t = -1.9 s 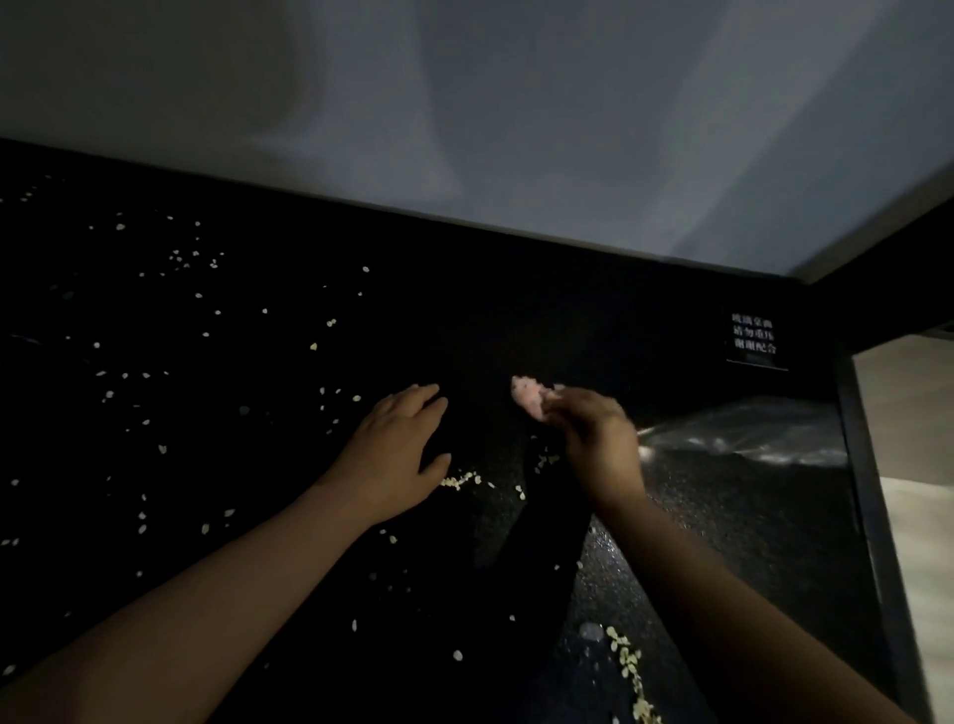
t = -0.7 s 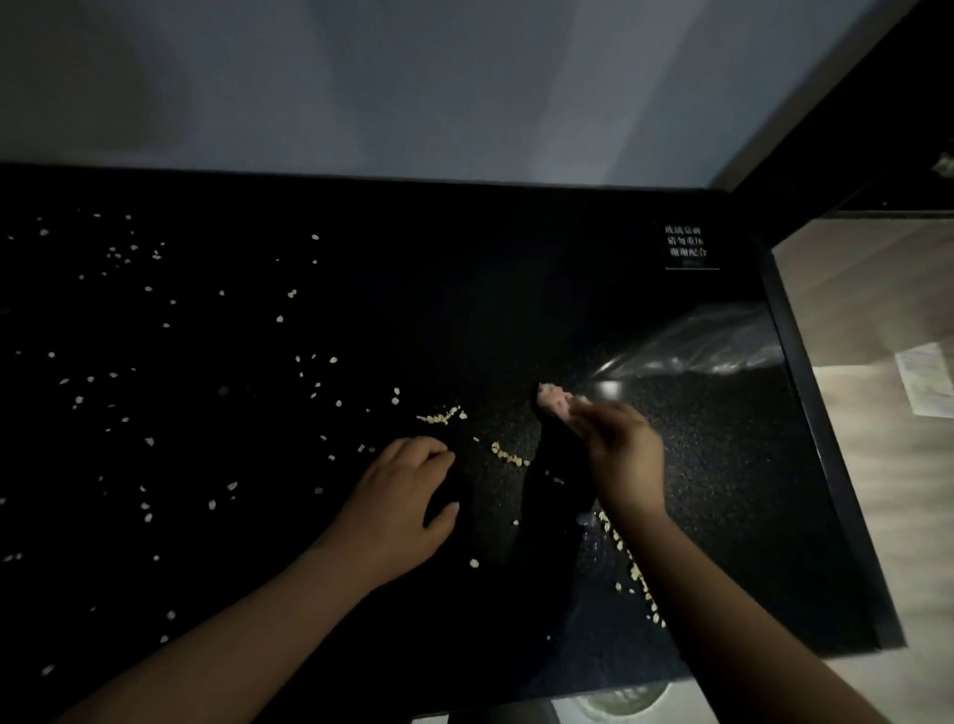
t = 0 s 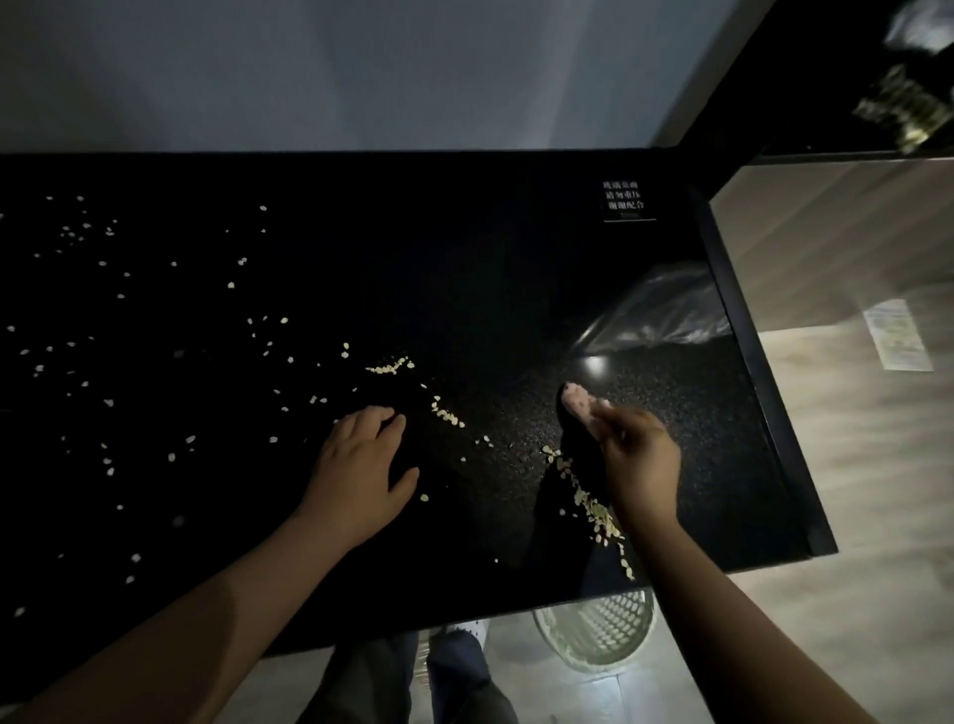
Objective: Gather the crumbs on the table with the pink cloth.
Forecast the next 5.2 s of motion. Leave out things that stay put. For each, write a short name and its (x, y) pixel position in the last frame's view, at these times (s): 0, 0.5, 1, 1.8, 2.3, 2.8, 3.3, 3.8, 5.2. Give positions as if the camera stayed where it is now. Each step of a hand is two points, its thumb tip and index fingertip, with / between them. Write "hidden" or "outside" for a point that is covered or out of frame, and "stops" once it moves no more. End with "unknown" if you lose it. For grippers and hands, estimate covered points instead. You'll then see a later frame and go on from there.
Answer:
pink cloth: (583, 405) (539, 450) (621, 478) (642, 521) (505, 513) (521, 513) (515, 490) (445, 483) (473, 388)
pale crumbs: (584, 500) (520, 492) (550, 499) (533, 506) (486, 499) (491, 510) (425, 539) (425, 527) (425, 520)
left hand: (421, 464)/(403, 411) (447, 535)/(432, 473) (463, 564)/(445, 502) (451, 581)/(440, 512) (380, 613)/(373, 549) (318, 629)/(309, 569) (313, 626)/(305, 570) (316, 624)/(305, 571) (267, 605)/(267, 560)
right hand: (596, 424)/(591, 408) (560, 470)/(551, 449) (631, 516)/(625, 497) (650, 565)/(649, 541) (517, 549)/(515, 527) (526, 556)/(525, 531) (525, 515)/(531, 493) (461, 523)/(451, 494) (474, 387)/(483, 376)

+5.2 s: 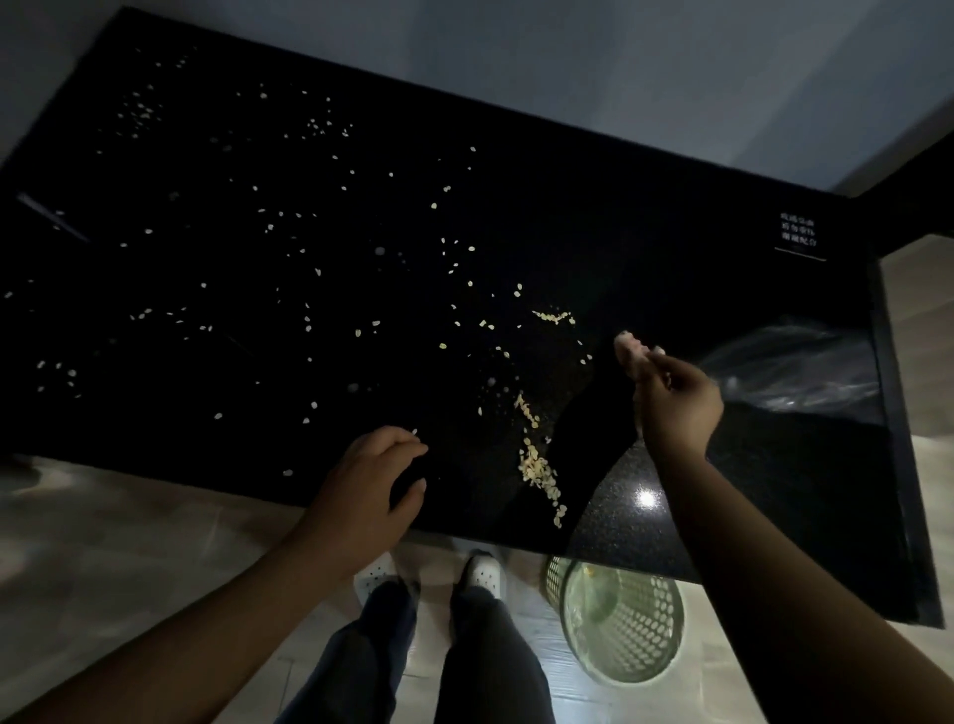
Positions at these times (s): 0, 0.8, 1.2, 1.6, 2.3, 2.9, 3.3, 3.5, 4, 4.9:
pink cloth: (634, 355) (592, 301) (525, 311) (540, 297) (469, 360) (479, 216) (438, 326) (447, 327) (503, 242) (425, 151)
pale crumbs: (537, 466) (537, 461) (536, 465) (538, 460) (537, 464) (533, 462) (532, 455) (528, 442) (523, 438) (498, 386)
left hand: (424, 477)/(427, 441) (411, 457)/(400, 424) (412, 459)/(399, 427) (412, 462)/(401, 426) (416, 450)/(404, 416) (411, 431)/(399, 405) (376, 402)/(361, 385) (364, 403)/(351, 373) (365, 335)/(359, 306) (373, 287)/(356, 257)
right hand: (640, 352)/(643, 347) (602, 308)/(603, 299) (534, 334)/(529, 317) (553, 305)/(551, 292) (494, 371)/(475, 357) (483, 217)/(478, 217) (465, 340)/(445, 331) (462, 330)/(450, 316) (517, 243)/(515, 230) (443, 165)/(430, 155)

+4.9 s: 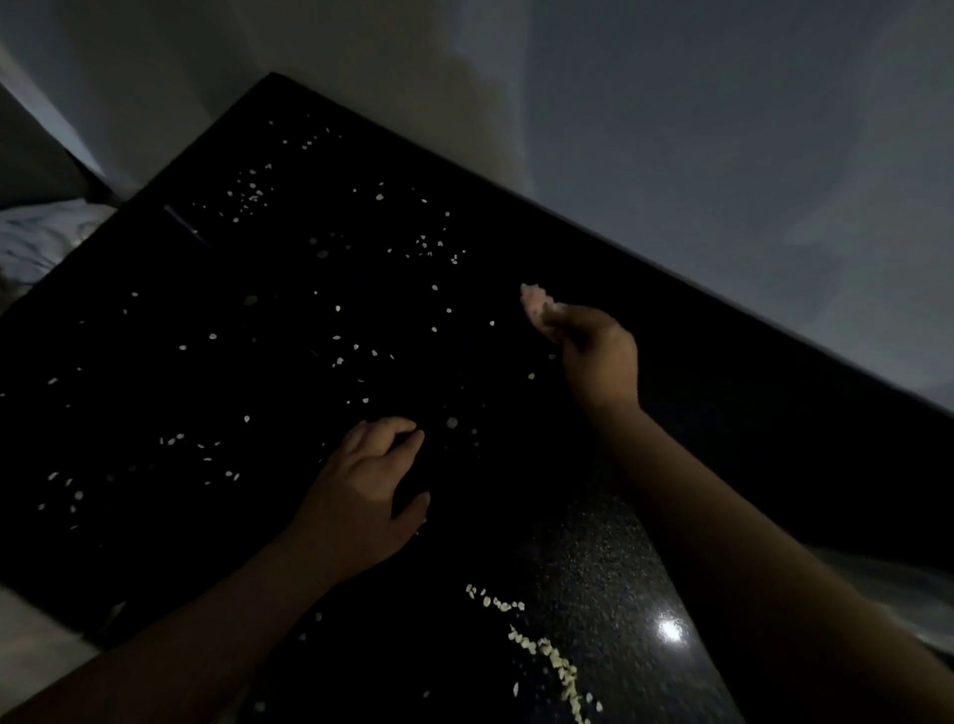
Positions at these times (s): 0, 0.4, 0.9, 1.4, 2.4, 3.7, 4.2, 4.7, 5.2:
pink cloth: (540, 307) (499, 501) (502, 291) (462, 493) (432, 555) (424, 350) (447, 210) (372, 360) (439, 177)
pale crumbs: (549, 652) (551, 658) (542, 649) (546, 662) outside (471, 622) (372, 372) (350, 379) (389, 392)
left hand: (430, 492)/(423, 427) (427, 500)/(421, 426) (422, 495)/(421, 429) (383, 500)/(387, 446) (299, 574)/(291, 502) (249, 429)/(262, 386) (281, 371)/(294, 333) (277, 370)/(289, 339) (271, 367)/(290, 348)
right hand: (555, 330)/(544, 313) (533, 529)/(502, 517) (503, 294)/(495, 289) (495, 515)/(466, 504) (460, 558)/(431, 552) (448, 353)/(438, 337) (453, 212)/(448, 207) (400, 381)/(366, 357) (449, 175)/(446, 173)

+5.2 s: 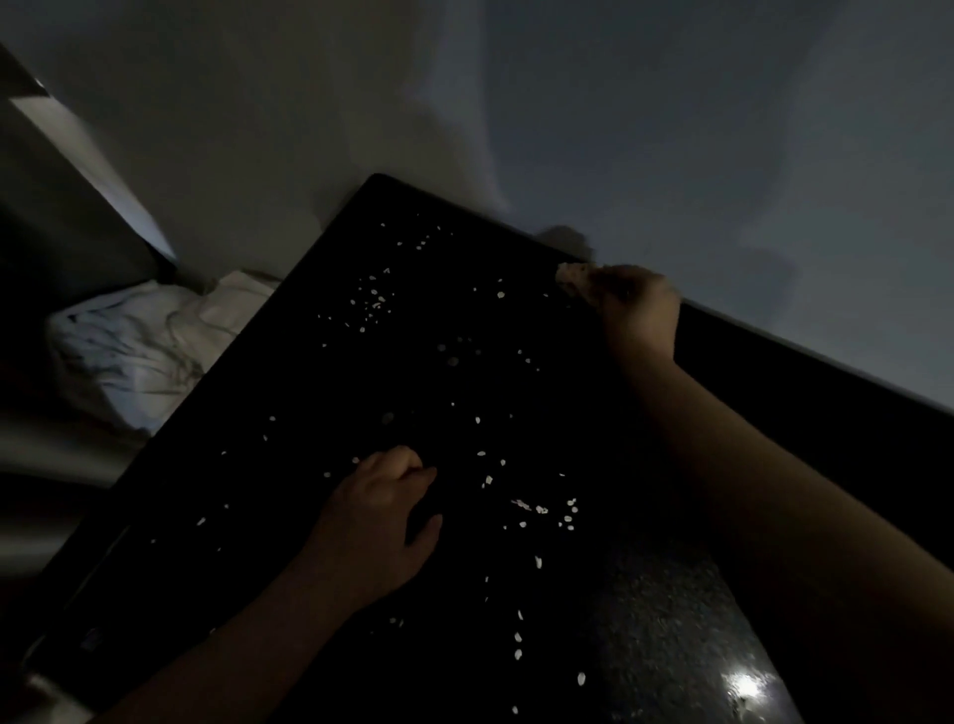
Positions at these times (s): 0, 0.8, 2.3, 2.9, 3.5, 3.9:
pink cloth: (577, 279) (513, 356) (420, 431) (419, 196) (385, 324) (383, 177)
pale crumbs: (537, 508) (525, 499) (469, 472) (487, 468) (466, 448) (403, 355)
left hand: (447, 511)/(442, 472) (445, 501)/(442, 465) (350, 425)/(355, 404) (284, 307)/(271, 303) (276, 309)/(275, 324) (278, 308)/(278, 316)
right hand: (590, 278)/(583, 274) (525, 360)/(515, 354) (436, 432)/(422, 424) (432, 186)/(421, 178) (409, 337)/(383, 326) (390, 165)/(387, 172)

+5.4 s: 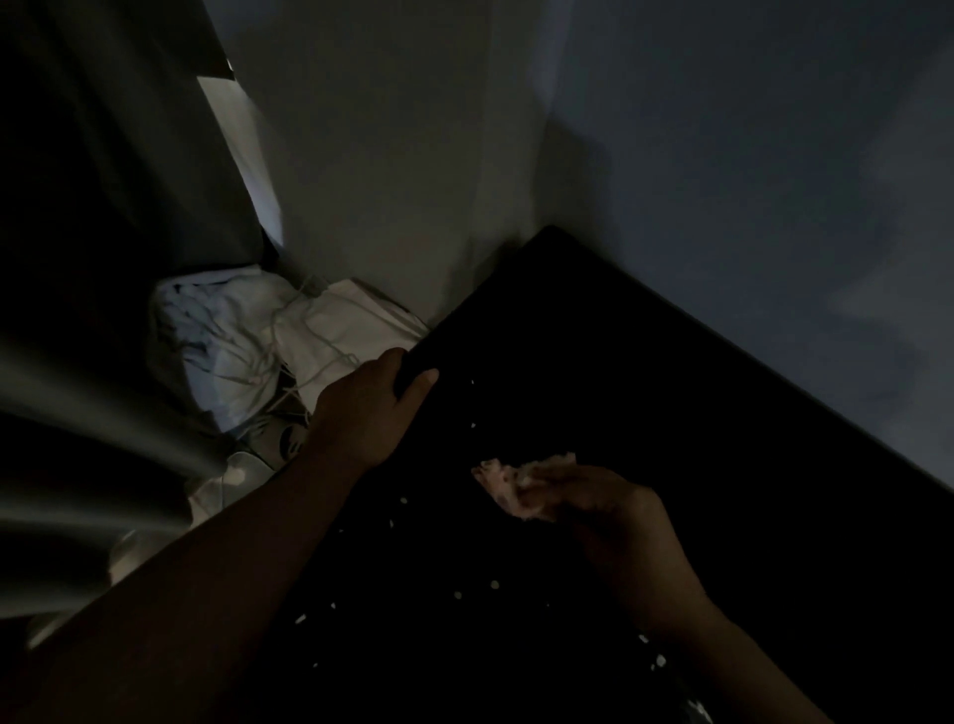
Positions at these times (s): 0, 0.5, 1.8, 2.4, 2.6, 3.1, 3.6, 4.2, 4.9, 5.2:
pink cloth: (516, 487) (484, 345) (372, 466) (383, 636) (269, 559) outside (206, 671) outside outside (485, 549)
pale crumbs: (529, 515) (546, 513) (484, 607) (610, 702) (521, 675) (542, 709) (515, 684) outside (497, 720) outside
left hand: (431, 368)/(412, 376) (428, 365)/(407, 385) (250, 611)/(248, 525) (237, 608)/(233, 533) (198, 638)/(194, 559) outside/(132, 653) outside/(92, 714) outside outside/(162, 713) (297, 723)/(310, 637)
right hand: (564, 499)/(525, 488) (498, 366)/(483, 357) (401, 472)/(381, 473) (423, 630)/(393, 643) (297, 556)/(260, 569) outside (256, 679)/(215, 685) outside outside (507, 557)/(500, 540)

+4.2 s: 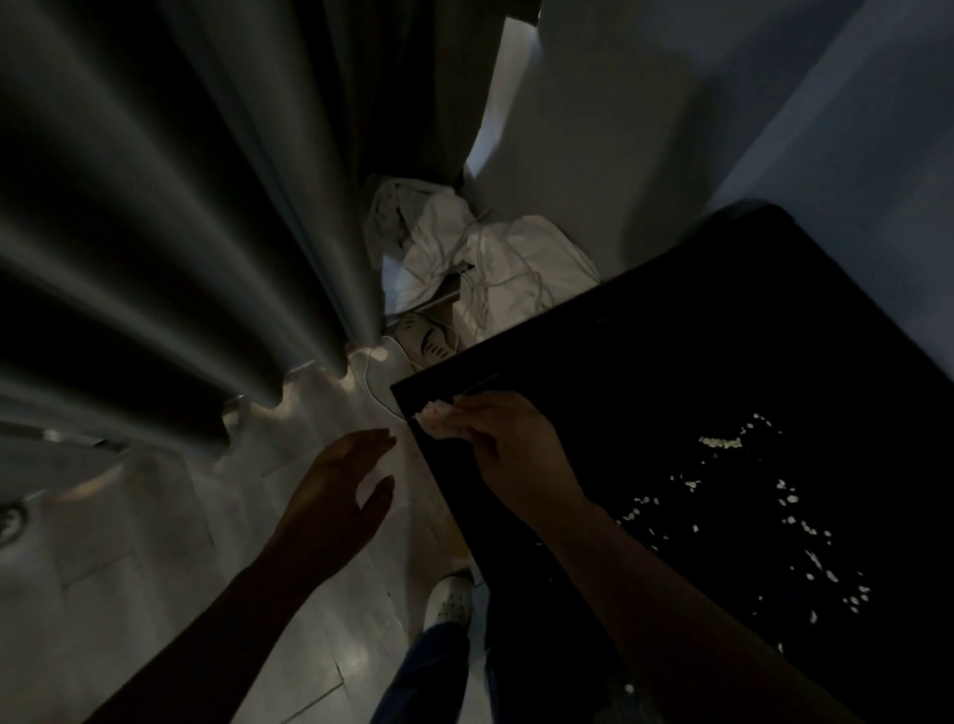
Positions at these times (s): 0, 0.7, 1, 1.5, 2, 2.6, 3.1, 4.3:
pink cloth: (440, 419) (600, 452) (723, 378) (739, 373) (788, 416) (759, 518) (880, 510) (703, 507)
pale crumbs: (726, 478) (737, 449) (709, 488) (709, 475) (742, 503) (716, 512) (716, 524) (645, 524)
left hand: (391, 482)/(394, 433) (483, 453)/(488, 409) (565, 443)/(573, 404) (627, 440)/(621, 392) (618, 451)/(619, 393) (616, 454)/(621, 394) (646, 477)/(659, 435) (541, 527)/(545, 478)
right hand: (464, 419)/(437, 417) (658, 467)/(633, 459) (741, 385)/(735, 376) (754, 399)/(746, 385) (808, 435)/(809, 422) (773, 542)/(769, 532) (866, 529)/(875, 507) (738, 528)/(714, 530)

